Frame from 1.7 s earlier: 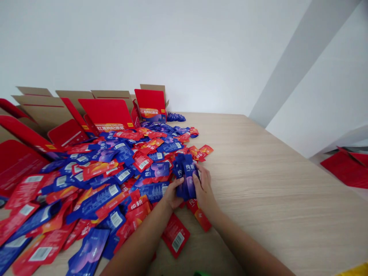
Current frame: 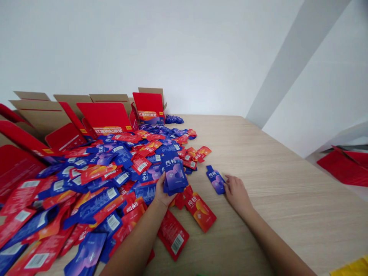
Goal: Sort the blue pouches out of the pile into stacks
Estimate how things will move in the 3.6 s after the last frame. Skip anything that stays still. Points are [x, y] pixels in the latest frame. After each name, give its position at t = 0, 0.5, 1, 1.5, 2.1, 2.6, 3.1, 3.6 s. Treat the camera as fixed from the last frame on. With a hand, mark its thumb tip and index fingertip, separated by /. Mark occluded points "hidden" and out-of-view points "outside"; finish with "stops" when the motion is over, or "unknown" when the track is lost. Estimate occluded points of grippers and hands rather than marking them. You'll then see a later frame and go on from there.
stack of blue pouches: [174, 172] [175, 173] [174, 174] [176, 173] [178, 175] [179, 175] [180, 175] [188, 175]
blue pouch: [216, 180] [220, 181] [215, 180] [211, 172] [212, 187] [221, 182] [221, 205] [232, 187]
blue pouch: hidden hidden hidden hidden [190, 180] [216, 204] [216, 210] [223, 183]
left hand: [167, 170]/[179, 167] [167, 170]/[179, 166] [168, 170]/[178, 166] [169, 171]/[179, 168] [175, 173]/[177, 172] [177, 173]/[186, 171] [178, 174]/[187, 174] [191, 173]/[195, 174]
right hand: [226, 182]/[223, 175] [223, 204]/[219, 194] [220, 180]/[213, 174] [213, 179]/[207, 169] [212, 181]/[219, 169] [223, 182]/[221, 174] [220, 210]/[219, 197] [226, 185]/[223, 182]

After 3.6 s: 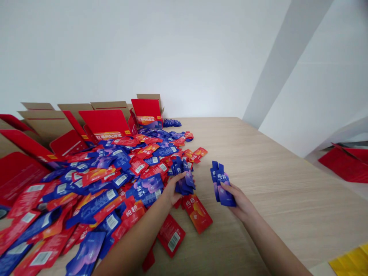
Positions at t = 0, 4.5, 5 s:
stack of blue pouches: [183, 176] [215, 152] [196, 120]
left hand: [186, 174]/[190, 175] [216, 160]/[211, 161] unknown
right hand: [219, 184]/[217, 182] [209, 166]/[211, 162] [194, 124]/[194, 127]

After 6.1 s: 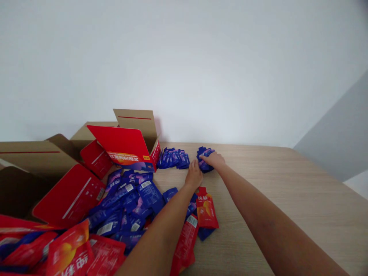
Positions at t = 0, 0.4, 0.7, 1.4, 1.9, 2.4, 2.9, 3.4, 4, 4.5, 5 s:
left hand: [199, 170]/[197, 161] [204, 169]/[199, 160] [208, 173]/[199, 160] [207, 169]/[201, 157] [209, 171]/[203, 157] [202, 205]/[200, 188] outside unknown
right hand: [200, 156]/[213, 153] [211, 151]/[213, 153] [217, 160]/[215, 161] [223, 161]/[221, 159] [224, 161]/[223, 159] [233, 201]/[231, 189] outside unknown

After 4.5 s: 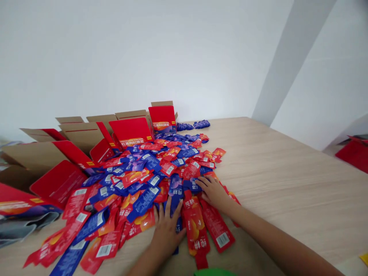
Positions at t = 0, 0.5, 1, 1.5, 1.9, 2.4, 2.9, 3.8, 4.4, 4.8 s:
blue pouch: [175, 207] [207, 192] [209, 191] [211, 189] [211, 185] [201, 183] hidden hidden hidden hidden
blue pouch: [195, 185] [230, 173] [234, 166] [237, 168] [237, 168] [237, 168] [233, 167] [219, 174] hidden hidden
bunch of blue pouches: hidden hidden hidden hidden hidden hidden [208, 187] [213, 175] [228, 186] [232, 180]
left hand: [180, 225]/[181, 201] [216, 195]/[215, 176] [230, 174]/[226, 166] [208, 169]/[209, 173] [214, 175]/[217, 177] [208, 175]/[206, 174] [216, 201]/[212, 180] [230, 189]/[220, 178] [239, 205]/[238, 208] [234, 193]/[226, 191]
right hand: [203, 193]/[195, 182] [239, 176]/[230, 170] [245, 174]/[236, 164] [214, 192]/[209, 188] [217, 193]/[213, 189] [222, 182]/[226, 195] [241, 170]/[234, 165] [226, 179]/[226, 178] [229, 178]/[225, 181] [235, 173]/[232, 175]

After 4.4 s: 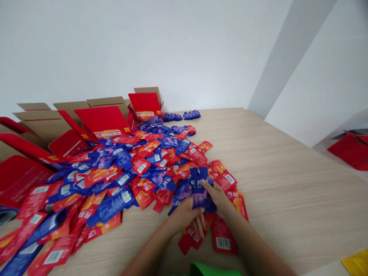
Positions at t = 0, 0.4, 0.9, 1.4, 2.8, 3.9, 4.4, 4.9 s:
bunch of blue pouches: [200, 189] [206, 183] [193, 194] [169, 184] [185, 182] [197, 196] [196, 195] [166, 180]
left hand: [207, 211]/[208, 213] [205, 197]/[199, 193] [202, 201]/[198, 186] [176, 181]/[176, 179] [188, 179]/[189, 178] [201, 197]/[198, 187] [204, 199]/[201, 185] [169, 179]/[170, 172]
right hand: [201, 180]/[199, 183] [208, 176]/[207, 176] [199, 178]/[196, 177] [191, 192]/[180, 187] [195, 197]/[187, 188] [195, 186]/[192, 182] [201, 179]/[197, 176] [193, 191]/[183, 177]

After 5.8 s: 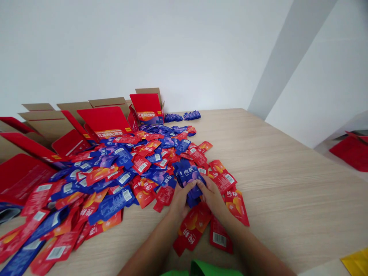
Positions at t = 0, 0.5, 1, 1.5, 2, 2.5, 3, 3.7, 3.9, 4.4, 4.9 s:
bunch of blue pouches: [189, 181] [182, 182] [174, 182] [166, 183] [167, 184] [177, 185] [182, 185] [185, 183] [185, 180] [190, 183] [191, 183]
blue pouch: hidden hidden [188, 187] [191, 184] [186, 183] [190, 173] [185, 179] hidden hidden hidden hidden
left hand: [197, 181]/[189, 174] [185, 180]/[182, 177] unknown
right hand: [196, 180]/[194, 180] [191, 188]/[193, 190] [194, 195]/[187, 184] [196, 192]/[188, 170] [191, 179]/[190, 175] [203, 182]/[197, 179] [202, 188]/[195, 187] [194, 189]/[196, 191] [190, 192]/[193, 188] [193, 187]/[195, 177] [202, 179]/[202, 175]

